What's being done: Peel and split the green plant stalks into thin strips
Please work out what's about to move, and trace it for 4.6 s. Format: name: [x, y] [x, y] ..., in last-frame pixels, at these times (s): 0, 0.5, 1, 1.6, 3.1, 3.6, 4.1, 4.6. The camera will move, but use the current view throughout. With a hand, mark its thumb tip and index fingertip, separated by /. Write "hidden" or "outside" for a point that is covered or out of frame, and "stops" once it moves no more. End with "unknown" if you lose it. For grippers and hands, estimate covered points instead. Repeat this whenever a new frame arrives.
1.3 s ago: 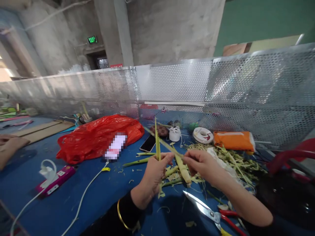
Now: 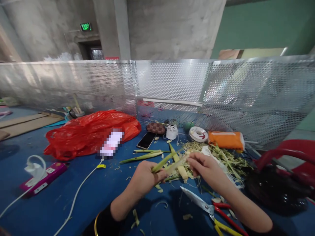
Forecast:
wide tapered green husk: [163, 162] [156, 158] [161, 164] [168, 170] [156, 168] [177, 173] [195, 197] [183, 168]
narrow pale green husk: [170, 168] [160, 181] [164, 187] [169, 195] [164, 204] outside outside [168, 219]
scissors with red and yellow handles: [211, 210] [209, 209] [216, 203] [219, 208] [222, 193] [220, 196] [226, 194] [225, 207]
left hand: [167, 173]/[165, 182] [170, 171]/[167, 176] unknown
right hand: [189, 161]/[190, 167] [239, 232]/[210, 202] [223, 231]/[208, 197] [218, 224]/[208, 203] [215, 211]/[209, 192] [203, 200]/[208, 188] [214, 197]/[213, 183] [223, 225]/[215, 196]

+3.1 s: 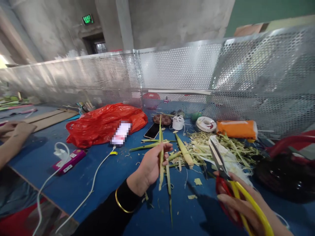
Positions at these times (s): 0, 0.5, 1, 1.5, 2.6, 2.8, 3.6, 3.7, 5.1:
wide tapered green husk: [161, 154] [181, 158] [198, 179] [187, 154] [194, 163] [194, 164] [149, 158] [153, 158] [182, 180]
narrow pale green husk: [169, 184] [176, 215] [178, 210] [173, 196] [175, 202] [174, 200] [172, 192] [172, 196] hidden
scissors with red and yellow handles: [225, 177] [226, 180] [236, 178] [230, 189] [229, 193] [230, 187] [228, 194] stops
left hand: [165, 143]/[171, 145] [187, 154]/[188, 155] [205, 177]/[206, 183] [185, 154]/[185, 161] [193, 161]/[194, 167] [191, 161]/[192, 166] [179, 165]/[185, 160] [183, 172]/[191, 163] [185, 172]/[190, 176]
right hand: [218, 191]/[213, 176] [206, 181]/[212, 172] [216, 179]/[217, 168] [224, 203]/[218, 179] [219, 200]/[212, 190] [221, 193]/[217, 181] [226, 195]/[218, 186] [205, 183]/[200, 176] [200, 164]/[196, 165]

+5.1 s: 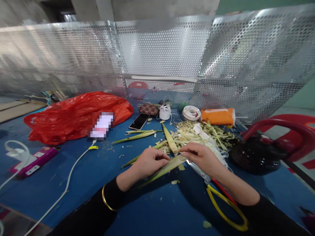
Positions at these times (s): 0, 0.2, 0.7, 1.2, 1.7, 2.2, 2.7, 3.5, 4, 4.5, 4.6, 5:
wide tapered green husk: [165, 170] [165, 170] [176, 154] [188, 132] [163, 149] [166, 149] [162, 156] [159, 162] [167, 154] [172, 142] [170, 140] [169, 141]
left hand: [168, 161]/[173, 165] [170, 160]/[172, 165] [165, 158]/[165, 161] [145, 133]/[148, 136] [164, 150]/[165, 150] [165, 156]/[167, 160] [164, 144]/[163, 145] [151, 136]/[154, 138] [154, 137]/[158, 141] [174, 162]/[172, 164] [173, 162]/[172, 163] [173, 165]/[173, 165]
right hand: [182, 152]/[180, 153] [183, 151]/[183, 156] [200, 140]/[199, 142] [210, 132]/[210, 135] [178, 158]/[177, 159] [172, 165]/[173, 170] [172, 173]/[176, 180] [165, 181]/[173, 185] [170, 172]/[176, 179] [171, 161]/[175, 167] stops

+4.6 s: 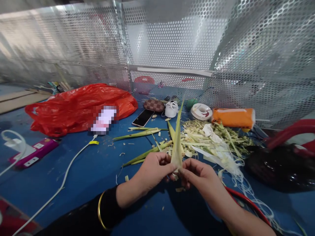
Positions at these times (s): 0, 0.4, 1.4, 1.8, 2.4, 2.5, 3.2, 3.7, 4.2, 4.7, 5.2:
wide tapered green husk: [177, 141] [176, 142] [173, 150] [176, 150] [176, 150] [179, 148] [184, 151] [193, 152] [183, 155] [182, 156] [180, 166]
thin pale husk strip: hidden hidden hidden hidden hidden hidden hidden [188, 181] [184, 184] [185, 187] [186, 190]
left hand: [180, 167]/[178, 169] [179, 171]/[179, 171] [184, 173]/[182, 175] [186, 178]/[183, 178] [184, 178]/[184, 180] [186, 178]/[186, 180] [184, 181]/[184, 184] [178, 179]/[178, 183] [180, 173]/[179, 179] [179, 173]/[179, 180] [182, 166]/[180, 176]
right hand: [177, 168]/[182, 174] [177, 167]/[181, 174] [178, 167]/[183, 176] [179, 171]/[182, 179] [178, 167]/[183, 176] [179, 168]/[182, 178] [178, 168]/[181, 179] [180, 168]/[184, 179] [179, 166]/[184, 176] [181, 167]/[187, 178] [180, 167]/[183, 177]

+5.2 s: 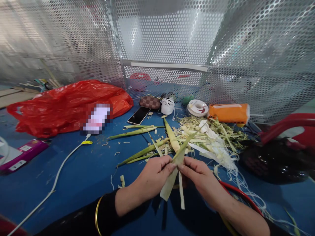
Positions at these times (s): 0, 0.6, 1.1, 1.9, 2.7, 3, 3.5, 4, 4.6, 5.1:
wide tapered green husk: [175, 164] [175, 170] [166, 175] [162, 182] [166, 183] [157, 172] [167, 177] [173, 191] stops
thin pale husk strip: [181, 189] [177, 187] [187, 197] [180, 196] [176, 192] [170, 175] [151, 145] stops
left hand: [178, 164]/[176, 174] [177, 166]/[174, 175] [173, 158]/[170, 172] [171, 158]/[168, 170] [181, 165]/[179, 179] [169, 151]/[170, 160] [175, 162]/[171, 167] [179, 166]/[173, 167] [176, 165]/[174, 170] [176, 163]/[175, 169]
right hand: [175, 165]/[179, 175] [177, 161]/[182, 173] [178, 165]/[187, 178] [179, 164]/[186, 176] [181, 157]/[187, 169] [182, 156]/[178, 163] [177, 161]/[178, 162] [173, 168]/[179, 174] stops

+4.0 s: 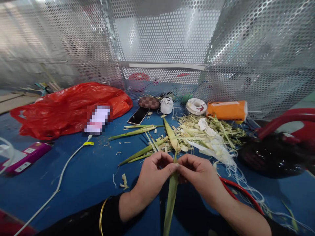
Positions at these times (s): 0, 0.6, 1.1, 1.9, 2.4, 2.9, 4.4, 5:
wide tapered green husk: [173, 187] [174, 190] [174, 189] [172, 190] [171, 191] [171, 193] [169, 190] [173, 179]
left hand: [178, 163]/[173, 165] [176, 162]/[174, 167] [175, 161]/[175, 166] [173, 160]/[173, 165] [172, 159]/[172, 164] [171, 158]/[172, 163] [169, 154]/[168, 160] [178, 161]/[173, 165]
right hand: [173, 165]/[179, 171] [174, 164]/[178, 168] [174, 166]/[177, 169] [174, 169]/[175, 171] [172, 169]/[175, 172] [175, 171]/[174, 174] [174, 175]/[173, 180] [174, 165]/[179, 171]

